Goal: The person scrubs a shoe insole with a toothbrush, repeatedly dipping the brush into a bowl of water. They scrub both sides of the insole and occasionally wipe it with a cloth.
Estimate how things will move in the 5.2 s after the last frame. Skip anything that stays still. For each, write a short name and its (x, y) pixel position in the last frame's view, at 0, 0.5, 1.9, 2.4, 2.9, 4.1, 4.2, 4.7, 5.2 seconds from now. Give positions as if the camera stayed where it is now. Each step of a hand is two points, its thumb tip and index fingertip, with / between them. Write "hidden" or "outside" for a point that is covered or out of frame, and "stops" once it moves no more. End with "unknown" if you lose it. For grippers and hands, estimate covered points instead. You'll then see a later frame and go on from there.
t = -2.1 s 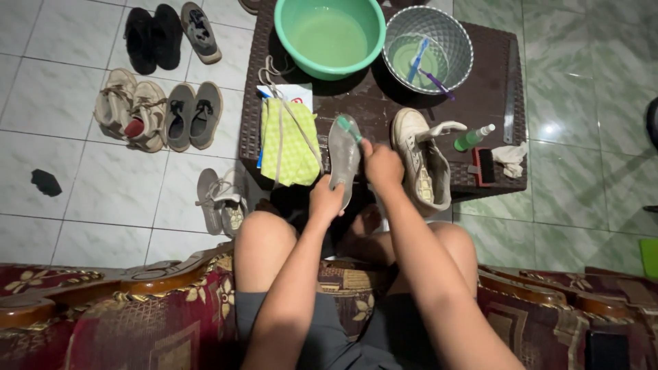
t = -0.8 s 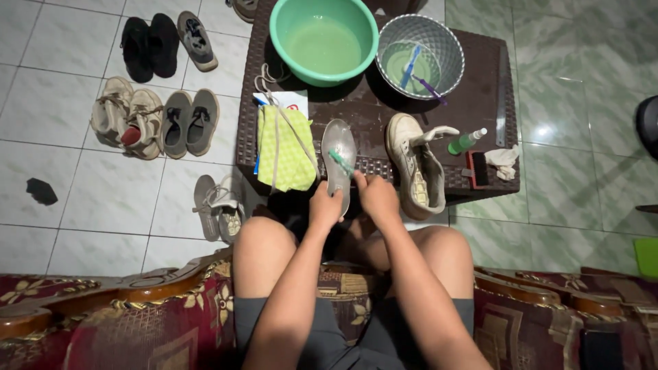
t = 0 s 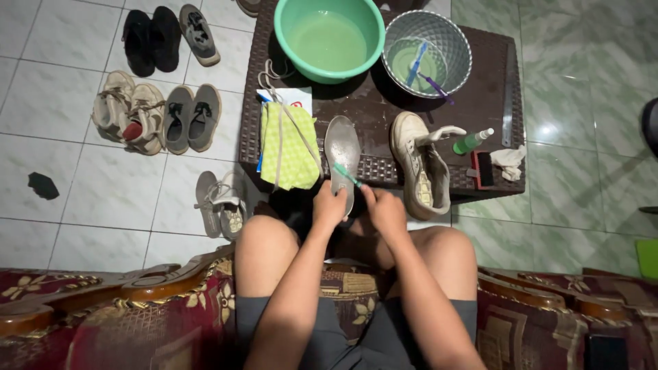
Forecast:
green toothbrush: (355, 181) (357, 142) (366, 140) (361, 174) (367, 136) (355, 193) (360, 186) (364, 140) (351, 151)
right hand: (363, 187)/(368, 200) (364, 146)/(368, 161) (372, 143)/(377, 162) (371, 180)/(372, 196) (373, 139)/(372, 156) (366, 218)/(355, 194) (373, 210)/(361, 184) (372, 161)/(365, 135) (363, 171)/(350, 150)

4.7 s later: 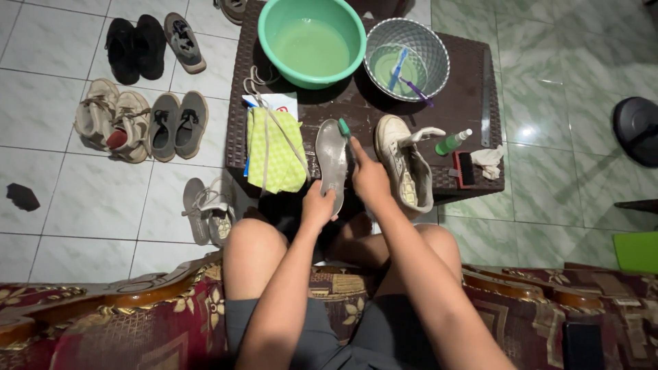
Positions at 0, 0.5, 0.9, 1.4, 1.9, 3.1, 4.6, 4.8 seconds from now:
green toothbrush: (351, 143) (338, 154) (333, 160) (344, 133) (345, 159) (335, 143) (342, 134) (341, 128)
right hand: (359, 163)/(352, 137) (350, 173)/(338, 153) (348, 182)/(332, 161) (355, 151)/(342, 131) (356, 176)/(343, 157) (348, 164)/(335, 145) (352, 154)/(341, 134) (352, 152)/(342, 128)

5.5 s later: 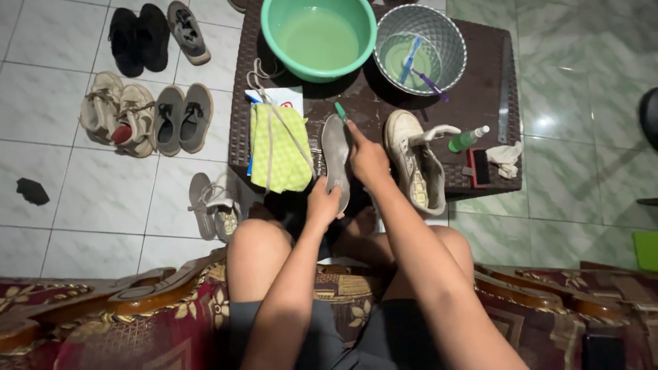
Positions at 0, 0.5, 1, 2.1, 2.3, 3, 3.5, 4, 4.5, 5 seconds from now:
green toothbrush: (347, 123) (341, 148) (338, 168) (347, 129) (345, 134) (346, 138) (348, 137) (345, 169) (349, 141) (342, 138)
right hand: (357, 144)/(348, 122) (351, 167)/(338, 149) (354, 191)/(340, 170) (357, 151)/(346, 128) (355, 158)/(345, 132) (351, 164)/(344, 138) (357, 160)/(348, 136) (354, 190)/(345, 168) (358, 166)/(350, 140) (349, 161)/(339, 137)

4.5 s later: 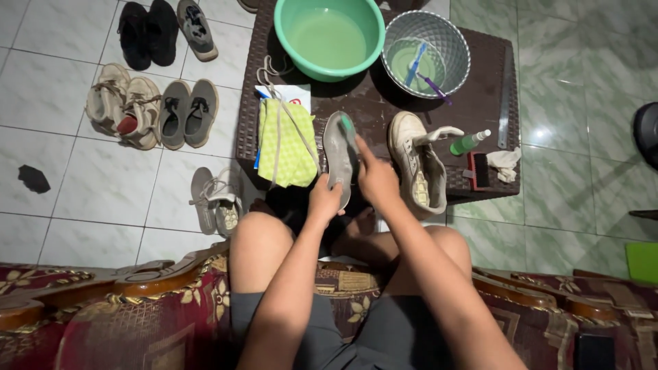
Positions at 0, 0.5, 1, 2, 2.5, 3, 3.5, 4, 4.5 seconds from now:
green toothbrush: (356, 137) (349, 134) (349, 184) (355, 151) (346, 165) (351, 135) (349, 159) (351, 147) (363, 127)
right hand: (363, 161)/(356, 136) (354, 157)/(345, 133) (358, 205)/(350, 182) (363, 173)/(354, 152) (356, 190)/(348, 169) (358, 158)/(349, 136) (361, 182)/(351, 161) (359, 169)/(351, 147) (370, 150)/(364, 126)

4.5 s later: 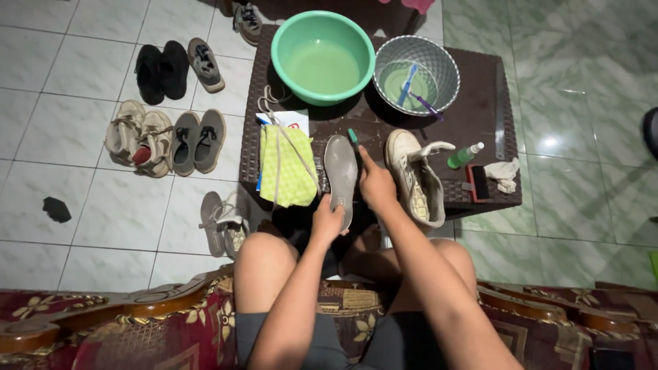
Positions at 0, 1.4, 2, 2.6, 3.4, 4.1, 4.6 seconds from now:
green toothbrush: (359, 148) (351, 148) (354, 152) (360, 159) (354, 158) (354, 136) (363, 167)
right hand: (366, 169)/(360, 147) (360, 169)/(352, 148) (364, 175)/(356, 152) (369, 194)/(362, 163) (361, 180)/(352, 158) (362, 156)/(353, 136) (369, 199)/(365, 171)

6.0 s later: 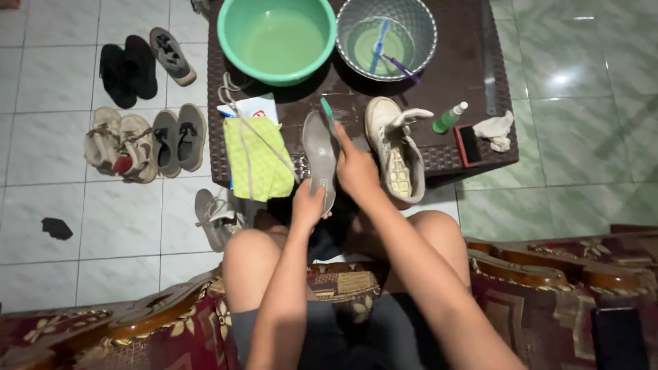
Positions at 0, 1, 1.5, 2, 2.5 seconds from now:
green toothbrush: (333, 121) (322, 149) (318, 108) (294, 41) (318, 78)
right hand: (343, 152)/(335, 124) (334, 171)/(324, 151) (324, 139)/(322, 109) (313, 50)/(298, 38) (321, 84)/(316, 55)

